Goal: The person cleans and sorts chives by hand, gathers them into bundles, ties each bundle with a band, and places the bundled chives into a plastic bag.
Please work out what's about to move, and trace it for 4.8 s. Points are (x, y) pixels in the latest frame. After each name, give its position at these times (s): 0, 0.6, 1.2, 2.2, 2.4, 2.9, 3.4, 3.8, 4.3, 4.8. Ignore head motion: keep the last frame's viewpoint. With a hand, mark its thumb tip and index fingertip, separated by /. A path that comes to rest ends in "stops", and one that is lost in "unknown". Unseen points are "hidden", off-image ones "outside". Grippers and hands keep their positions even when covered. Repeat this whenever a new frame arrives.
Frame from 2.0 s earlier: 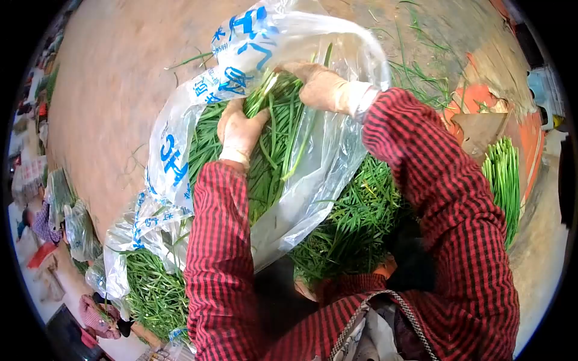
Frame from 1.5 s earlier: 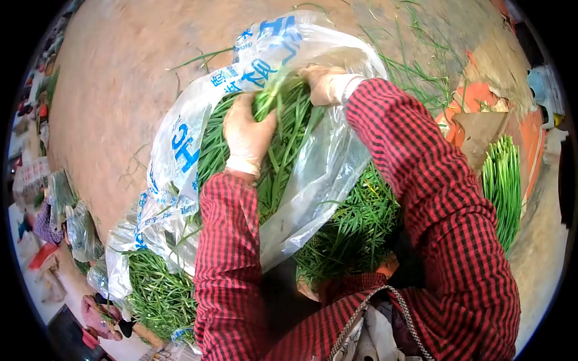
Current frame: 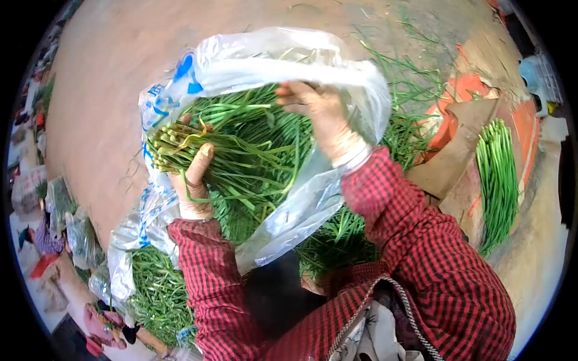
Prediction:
handful of green chives: (221, 158) (232, 173) (148, 283) (429, 296) (416, 260) (408, 261) (419, 250) (413, 242) (389, 286) (394, 348)
clear plastic bag with blue print: (266, 140) (257, 156) stops
left hand: (208, 145)/(186, 119) (247, 166)/(220, 131) (119, 308)/(82, 260) (391, 276)/(428, 269) (375, 252)/(409, 245) (450, 287)/(464, 284) (398, 244)/(431, 247) (418, 252)/(439, 246) (401, 274)/(408, 272) outside/(378, 346)
right hand: (292, 83)/(283, 83) (247, 140)/(246, 129) (297, 182)/(274, 85) (412, 302)/(414, 257) (389, 247)/(405, 210) (406, 290)/(410, 253) (409, 270)/(421, 230) (434, 262)/(435, 222) (406, 311)/(417, 286) (482, 307)/(472, 295)

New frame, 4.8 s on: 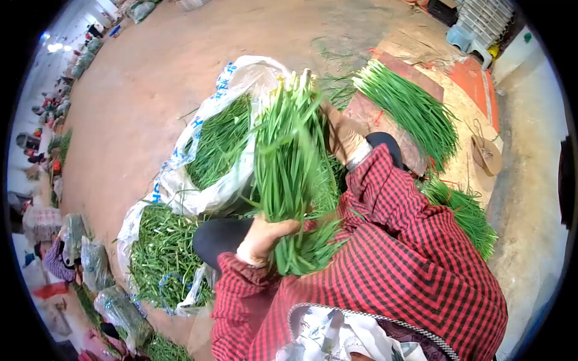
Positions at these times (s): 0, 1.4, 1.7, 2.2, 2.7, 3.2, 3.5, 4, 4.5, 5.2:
handful of green chives: (289, 167) (253, 225) (268, 225) (268, 218) (275, 222) (266, 219) (258, 215) (264, 215) (263, 213) (266, 211)
left hand: (297, 223)/(299, 203) (262, 272)/(250, 248) (275, 268)/(268, 247) (268, 271)/(257, 246) (263, 275)/(254, 245) (250, 276)/(243, 241) (238, 270)/(238, 231) (250, 265)/(240, 235) (255, 266)/(241, 237) (264, 259)/(254, 234)
right hand: (318, 98)/(303, 97) (308, 172)/(299, 129) (263, 196)/(250, 172) (290, 160)/(289, 154) (291, 137)/(288, 130) (295, 148)/(295, 139) (274, 196)/(275, 196) (268, 187)/(273, 183) (284, 156)/(285, 156) (306, 130)/(308, 128)

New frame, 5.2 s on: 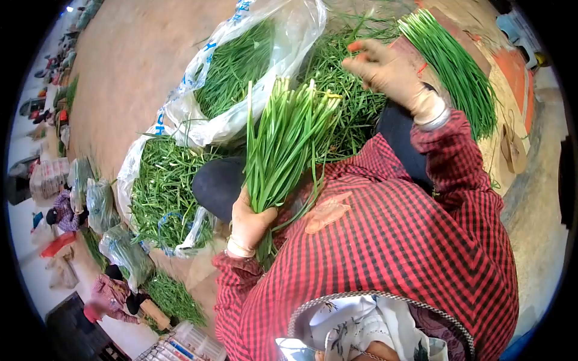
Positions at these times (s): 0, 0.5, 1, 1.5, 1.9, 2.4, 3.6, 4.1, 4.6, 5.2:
handful of green chives: (282, 149) (275, 150) (282, 160) (273, 150) (274, 151) (294, 150) (330, 79) (327, 82) (297, 144) (297, 153)
left hand: (272, 207)/(264, 175) (267, 218)/(260, 191) (271, 233)/(268, 208) (260, 215)/(286, 197) (278, 212)/(290, 195) (281, 218)/(290, 191) (342, 149)/(343, 127) (212, 78)/(236, 56) (217, 106)/(239, 70) (229, 111)/(245, 77)
right hand: (346, 59)/(347, 59) (353, 53)/(352, 45) (343, 56)/(340, 61) (313, 94)/(315, 84) (298, 124)/(297, 106) (330, 68)/(325, 72) (334, 73)/(302, 73) (345, 105)/(317, 80) (293, 120)/(283, 88) (273, 106)/(259, 86)

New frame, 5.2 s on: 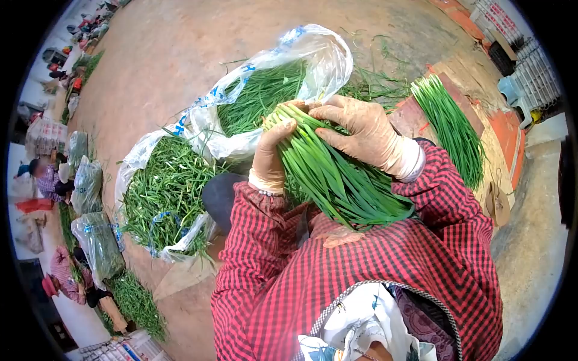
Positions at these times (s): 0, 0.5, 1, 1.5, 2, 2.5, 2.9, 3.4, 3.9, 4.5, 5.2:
handful of green chives: (332, 170) (344, 173) (343, 173) (356, 174) (357, 172) (351, 178) (266, 142) (279, 128) (282, 128) (281, 140) (283, 147)
left hand: (291, 122)/(303, 101) (302, 121)/(316, 101) (307, 119)/(319, 99) (340, 132)/(339, 100) (340, 131)/(344, 107) (309, 116)/(317, 99) (167, 110)/(168, 100) (212, 89)/(209, 83) (235, 89)/(229, 81) (246, 93)/(240, 86) (253, 98)/(244, 92)
right hand: (322, 129)/(315, 111) (330, 124)/(317, 115) (329, 123)/(318, 112) (337, 123)/(321, 115) (342, 90)/(337, 67) (295, 145)/(282, 76) (379, 150)/(373, 136) (321, 154)/(322, 139) (307, 153)/(308, 136) (313, 164)/(314, 155) (320, 171)/(329, 174)

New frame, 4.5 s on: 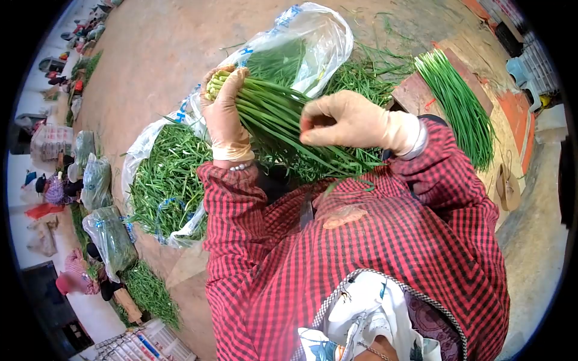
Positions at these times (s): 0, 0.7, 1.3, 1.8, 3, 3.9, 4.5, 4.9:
handful of green chives: (275, 117) (278, 125) (373, 79) (433, 108) (423, 117) (477, 127) (460, 83) (455, 79)
left hand: (236, 73)/(230, 67) (243, 78)/(234, 72) (260, 32)/(311, 3) (273, 69)/(284, 59) (387, 139)/(386, 140) (343, 131)/(340, 124) (424, 98)/(417, 96) (428, 107)/(422, 99)
right hand: (308, 139)/(309, 130) (314, 147)/(325, 149) (335, 98)/(349, 16) (479, 77)/(469, 60) (465, 82)/(458, 74) (538, 124)/(532, 115) (438, 72)/(450, 57) (458, 54)/(455, 61)

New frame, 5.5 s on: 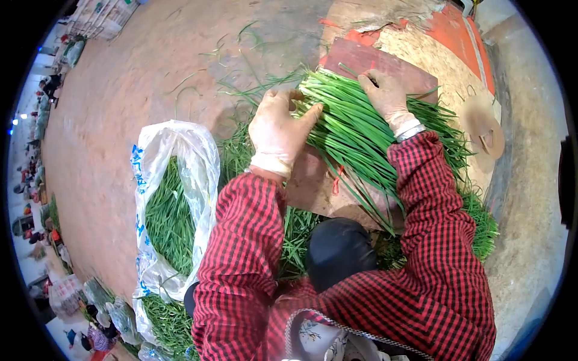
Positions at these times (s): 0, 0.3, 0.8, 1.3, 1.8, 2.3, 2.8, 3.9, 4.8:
handful of green chives: (361, 122) (361, 122) (361, 122) (361, 122) (361, 122) (361, 122) (361, 122) (361, 122) (378, 156)
stack of cleaned chives: (359, 135) (359, 135) (359, 135) (359, 135) (359, 135) (359, 135) (359, 135) (359, 135) (375, 161)
left hand: (315, 108)/(296, 95) (302, 98)/(294, 96) (320, 182)/(312, 175) (337, 186)/(326, 179) (324, 179)/(326, 171) (339, 181)/(342, 170) (340, 179)/(340, 169) (344, 179)/(345, 170) (341, 178)/(328, 155)
right hand: (360, 77)/(362, 76) (361, 79)/(363, 77) (380, 71)/(386, 71) (366, 79)/(376, 75) (360, 76)/(360, 70) (358, 78)/(356, 71) (358, 77)/(359, 74) (358, 78)/(357, 73) (330, 138)/(327, 133)

